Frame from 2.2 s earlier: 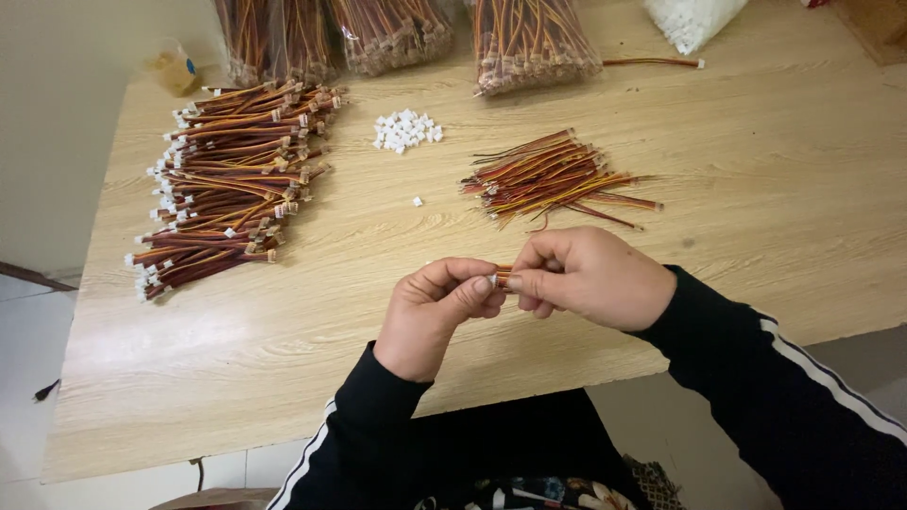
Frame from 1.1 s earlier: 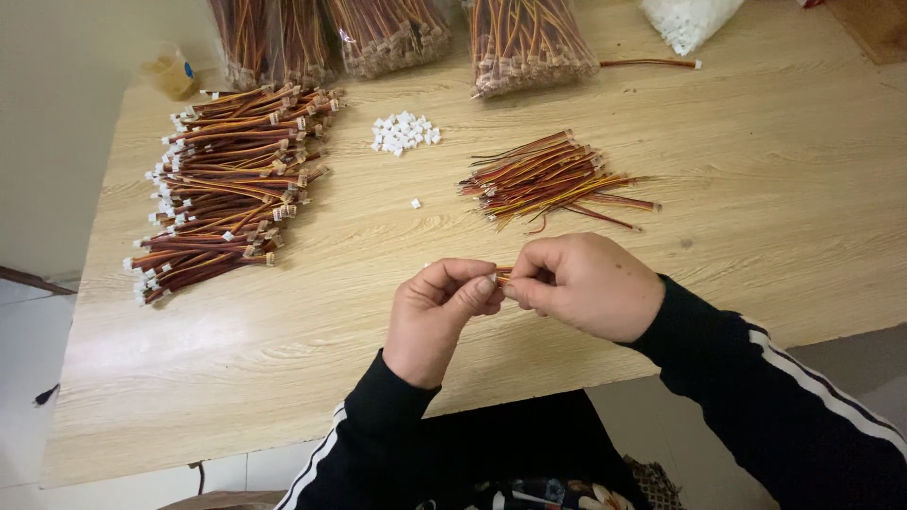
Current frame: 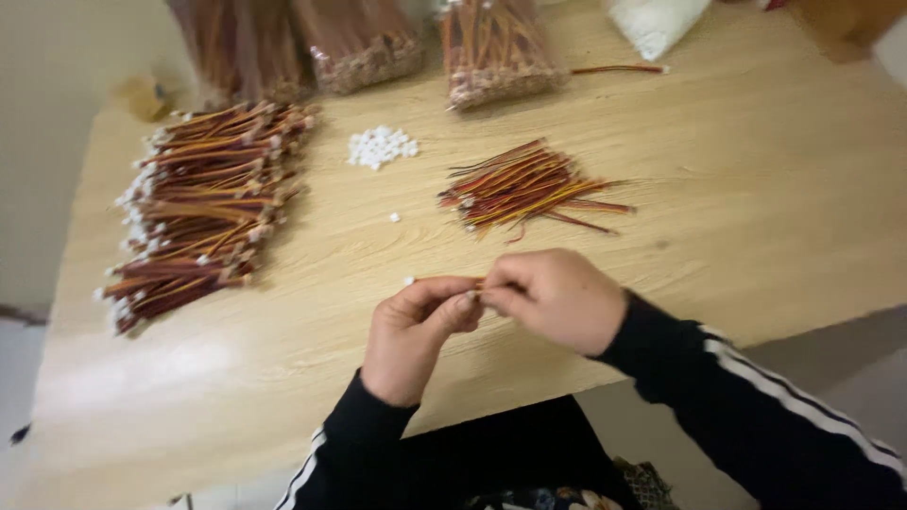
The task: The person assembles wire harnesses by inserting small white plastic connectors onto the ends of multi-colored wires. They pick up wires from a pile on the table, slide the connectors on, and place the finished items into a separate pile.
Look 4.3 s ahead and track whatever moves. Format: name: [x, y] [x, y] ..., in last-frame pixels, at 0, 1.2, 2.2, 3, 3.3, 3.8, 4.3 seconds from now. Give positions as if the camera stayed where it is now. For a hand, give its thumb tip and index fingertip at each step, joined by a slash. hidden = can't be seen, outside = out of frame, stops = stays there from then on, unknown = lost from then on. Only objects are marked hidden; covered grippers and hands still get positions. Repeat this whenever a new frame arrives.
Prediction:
red, yellow and black wire: [485, 290] [479, 260] stops
small white connector: [472, 295] hidden hidden hidden [437, 257] stops
red, yellow and black wire: hidden [571, 192] [562, 205] [517, 257] [520, 245] [487, 283] [474, 281]
left hand: [470, 301]/[470, 284] [445, 270]/[442, 254] [544, 242]/[526, 200] [480, 280]/[491, 281] [446, 282]/[456, 285] [468, 291]/[472, 299] [462, 283]/[463, 290]
right hand: [486, 293]/[490, 302] [607, 180]/[615, 183] [586, 204]/[585, 191] [551, 235]/[552, 246] [597, 205]/[597, 226] [489, 278]/[486, 264] [479, 279]/[478, 284]

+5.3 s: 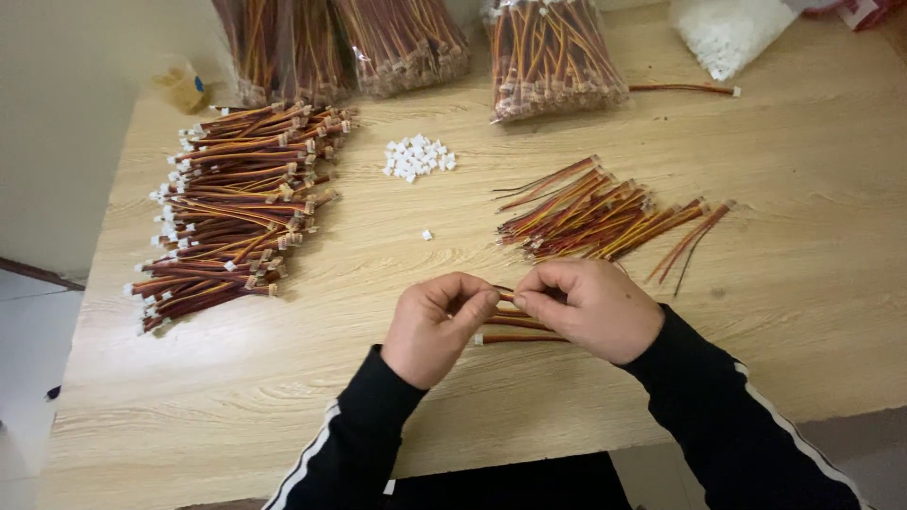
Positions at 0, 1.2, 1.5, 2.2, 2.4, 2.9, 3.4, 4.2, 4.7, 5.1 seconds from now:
red, yellow and black wire: [513, 296] [504, 301] [504, 326] [503, 327] [502, 327] [501, 328] [502, 328] [527, 330] [538, 331] [540, 330]
small white connector: [427, 234] [470, 295] [477, 323] [479, 325] [479, 325] [477, 327] [480, 326] [484, 328] stops
left hand: [493, 298]/[495, 296] [474, 298]/[473, 280] [476, 324]/[477, 300] [478, 331]/[479, 305] [477, 329]/[478, 306] [477, 331]/[478, 308] [471, 326]/[479, 307] [473, 328]/[479, 310] stops
right hand: [524, 304]/[523, 310] [518, 311]/[521, 320] [517, 335]/[520, 342] [512, 338]/[521, 349] [514, 337]/[520, 347] [512, 336]/[519, 346] [513, 336]/[521, 347] [514, 335]/[523, 340] [512, 338]/[527, 346] [515, 334]/[532, 342]

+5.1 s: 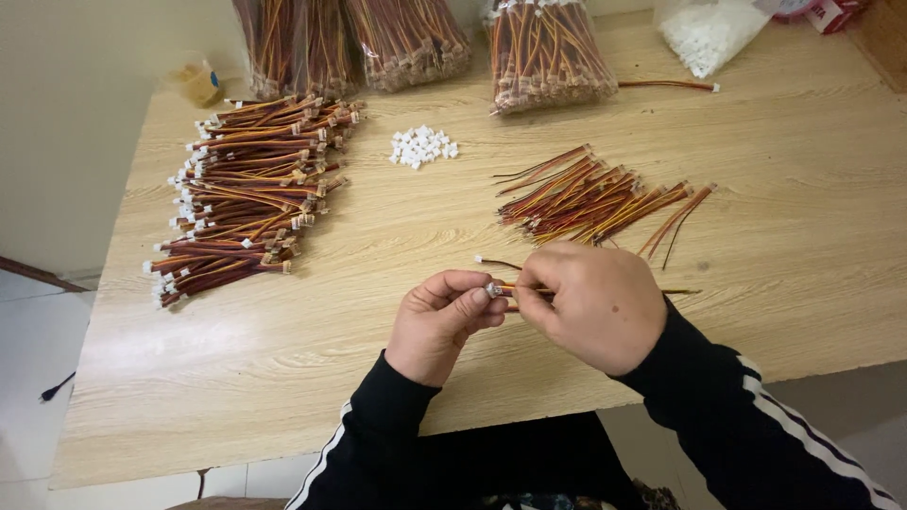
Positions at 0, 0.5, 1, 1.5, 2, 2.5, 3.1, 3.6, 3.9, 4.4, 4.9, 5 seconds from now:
red, yellow and black wire: [541, 290] [532, 290] [534, 291] [519, 289] [519, 288] [519, 290] [519, 290] [518, 290] [517, 292] [514, 291] stops

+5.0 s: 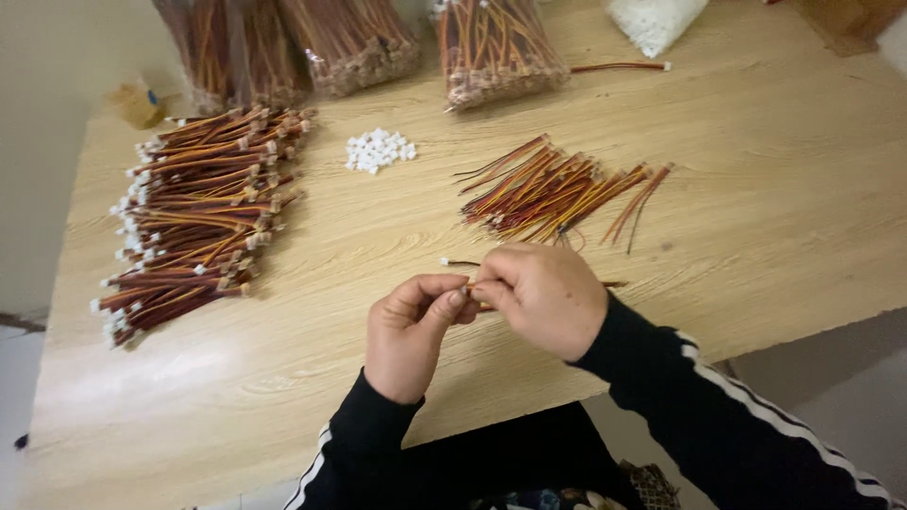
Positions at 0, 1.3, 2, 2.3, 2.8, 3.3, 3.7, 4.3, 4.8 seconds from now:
red, yellow and black wire: [475, 288] [507, 307] stops
small white connector: [465, 289] [448, 297] stops
red, yellow and black wire: [638, 201] [641, 200] [534, 270] [517, 294] [522, 280] [515, 283] [492, 310] [490, 309] [488, 286]
left hand: [460, 295]/[464, 281] [450, 297]/[454, 277] [524, 299]/[521, 259] [512, 302]/[522, 292] [457, 307]/[462, 319] [467, 303]/[469, 315] [475, 315]/[470, 324] [465, 311]/[467, 314] [447, 281]/[461, 278]
right hand: [478, 288]/[489, 296] [695, 188]/[700, 179] [543, 279]/[541, 266] [522, 290]/[512, 279] [589, 255]/[586, 266] [550, 279]/[546, 250] [498, 315]/[512, 317] [497, 302]/[510, 312] [499, 286]/[505, 295]

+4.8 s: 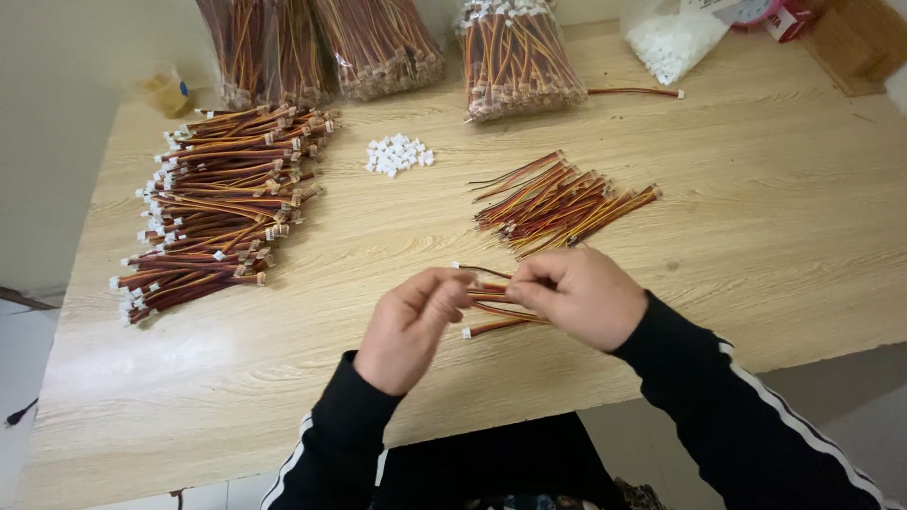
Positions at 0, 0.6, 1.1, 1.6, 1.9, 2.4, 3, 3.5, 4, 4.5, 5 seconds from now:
red, yellow and black wire: [502, 290] [500, 301] [499, 309] [505, 294] [504, 292] [523, 277] [519, 270] [522, 265] [503, 314] [502, 318] [499, 321]
small white connector: hidden hidden hidden hidden hidden hidden [383, 166] [403, 191] [472, 308] [482, 319] [482, 319]
left hand: [464, 282]/[477, 280] [481, 299]/[483, 300] [485, 304]/[489, 305] [481, 316]/[495, 276] [464, 309]/[471, 268] [400, 236]/[401, 207] [397, 174]/[392, 176] [401, 192]/[399, 189] [459, 297]/[483, 293] [468, 308]/[493, 302] [469, 311]/[490, 302]
right hand: [513, 290]/[518, 299] [510, 302]/[515, 313] [503, 310]/[512, 323] [505, 297]/[519, 312] [508, 295]/[519, 313] [524, 276]/[527, 289] [521, 271]/[528, 286] [526, 264]/[530, 278] [512, 320]/[522, 333] stops

